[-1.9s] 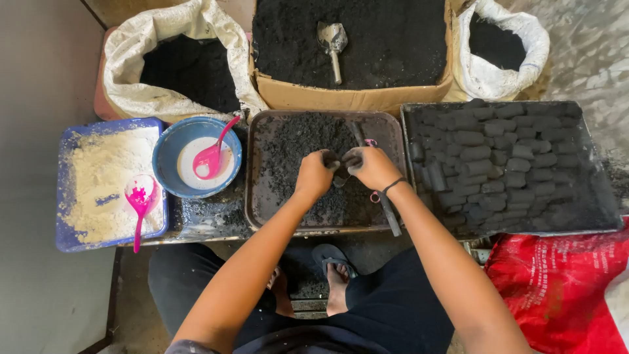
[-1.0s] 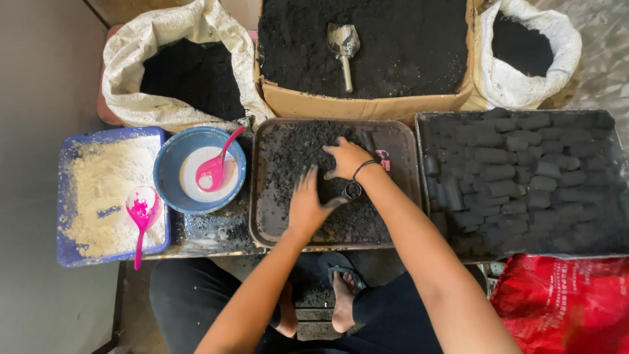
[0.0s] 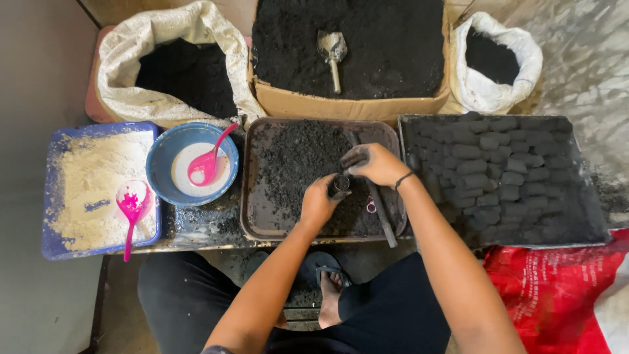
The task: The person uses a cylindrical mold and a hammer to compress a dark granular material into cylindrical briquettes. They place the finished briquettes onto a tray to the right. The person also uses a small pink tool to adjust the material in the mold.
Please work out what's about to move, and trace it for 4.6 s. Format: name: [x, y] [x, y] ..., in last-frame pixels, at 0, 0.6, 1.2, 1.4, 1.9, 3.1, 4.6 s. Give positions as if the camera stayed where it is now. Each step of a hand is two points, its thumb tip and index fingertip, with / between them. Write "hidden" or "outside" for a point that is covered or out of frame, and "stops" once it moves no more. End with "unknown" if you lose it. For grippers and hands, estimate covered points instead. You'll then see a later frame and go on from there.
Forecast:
long gray tamping rod: [374, 190] [374, 190] [374, 192] [373, 190] [406, 180] [402, 164] [351, 164]
right hand: [348, 172]/[345, 158] [349, 173]/[348, 164] [372, 213]/[388, 198] [376, 219]/[389, 198] [401, 169]/[393, 163] [383, 167]/[389, 160] [338, 153]/[341, 172]

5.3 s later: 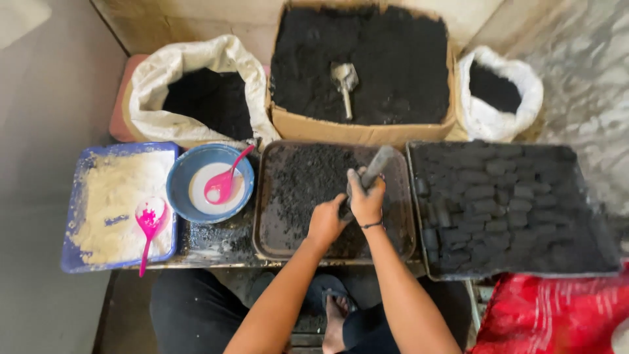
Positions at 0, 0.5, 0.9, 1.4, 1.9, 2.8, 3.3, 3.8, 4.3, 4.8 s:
long gray tamping rod: [368, 178] [395, 182] [392, 186] [382, 189] [367, 183] [399, 187] [378, 191] [373, 184] [370, 179] [378, 185]
left hand: [346, 220]/[344, 201] [352, 218]/[347, 204] [351, 216]/[347, 203] [352, 216]/[347, 203] [350, 212]/[349, 194] [356, 213]/[353, 204] [357, 215]/[351, 204] [353, 214]/[349, 201] [353, 209]/[348, 200] [356, 213]/[352, 203]
right hand: [353, 170]/[357, 183] [378, 170]/[379, 187] [375, 173]/[378, 195] [366, 179]/[370, 197] [351, 175]/[356, 189] [377, 174]/[385, 197] [360, 183]/[366, 197] [353, 178]/[362, 190] [352, 179]/[354, 173] [361, 175]/[369, 181]

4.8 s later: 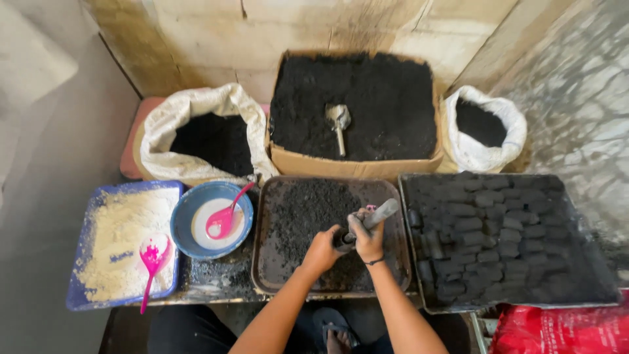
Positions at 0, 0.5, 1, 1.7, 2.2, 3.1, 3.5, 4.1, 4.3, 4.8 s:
long gray tamping rod: [368, 222] [372, 239] [367, 243] [367, 222] [363, 219] [359, 215] [362, 217] [362, 214] [361, 217] [380, 225]
right hand: [352, 213]/[359, 219] [353, 225]/[362, 247] [352, 230]/[357, 247] [349, 214]/[359, 225] [349, 212]/[358, 225] [344, 210]/[347, 223] [345, 214]/[355, 229] [345, 211]/[354, 224] [345, 214]/[355, 228] [362, 212]/[364, 227]

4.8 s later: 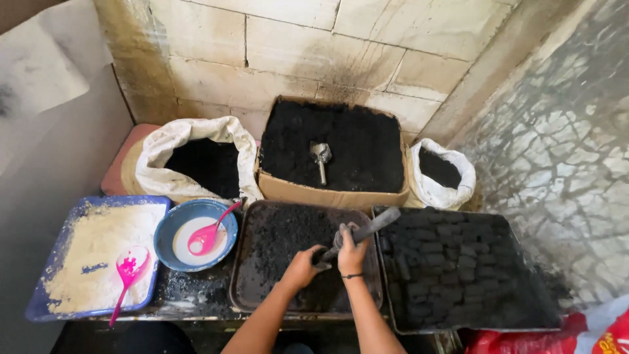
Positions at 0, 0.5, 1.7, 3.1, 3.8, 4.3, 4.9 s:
long gray tamping rod: [358, 236] [335, 241] [336, 242] [334, 249] [339, 244] [336, 247] [337, 254]
right hand: [343, 224]/[344, 237] [322, 233]/[332, 249] [324, 235]/[333, 246] [323, 239]/[332, 256] [327, 234]/[333, 247] [326, 237]/[327, 241] [325, 237]/[330, 256]

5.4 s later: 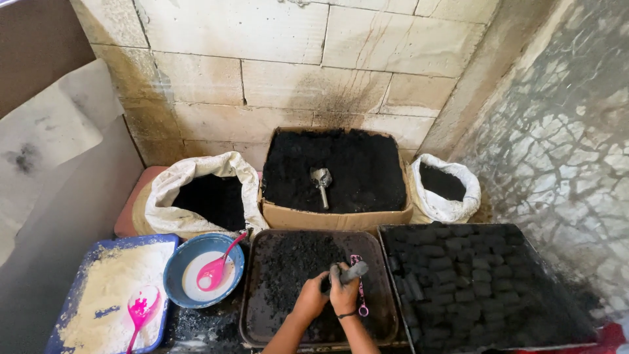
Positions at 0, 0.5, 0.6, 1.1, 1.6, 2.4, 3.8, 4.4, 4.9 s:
long gray tamping rod: [345, 277] [344, 276] [347, 274] [351, 272] [353, 274] [357, 270] [364, 254] [356, 257] [356, 258]
right hand: [334, 267]/[337, 281] [331, 261]/[337, 278] [333, 260]/[338, 277] [336, 259]/[342, 275] [341, 261]/[344, 277] [341, 262]/[345, 274] [351, 250]/[357, 254] [342, 252]/[346, 260] [339, 254]/[346, 265]

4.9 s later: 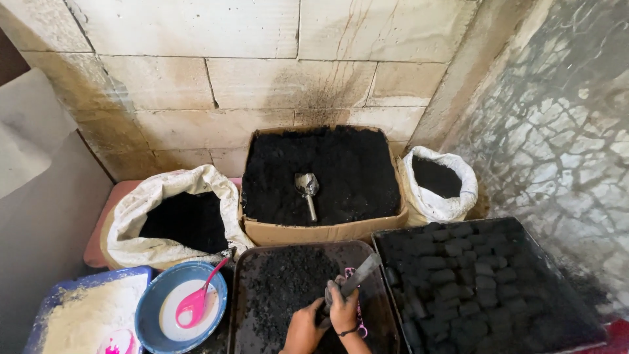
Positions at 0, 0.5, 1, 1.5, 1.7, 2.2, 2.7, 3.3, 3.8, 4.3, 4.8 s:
long gray tamping rod: [349, 286] [342, 289] [344, 278] [330, 280] [334, 284] [333, 289] [333, 289] [320, 296] stops
left hand: [329, 318]/[327, 300] [325, 319]/[327, 298] [327, 325]/[325, 302] [325, 325]/[327, 306] [330, 320]/[327, 305] [323, 319]/[327, 302] [327, 322]/[327, 312] [322, 322]/[322, 321] [321, 316]/[315, 327] [322, 315]/[318, 321] [323, 321]/[323, 316]
right hand: [330, 282]/[339, 294] [324, 287]/[333, 301] [328, 275]/[339, 290] [316, 283]/[325, 299] [319, 285]/[327, 300] [317, 285]/[329, 301] [317, 289]/[328, 305] [308, 297]/[321, 315] [307, 294]/[322, 310] [309, 291]/[319, 307] [308, 292]/[314, 306]

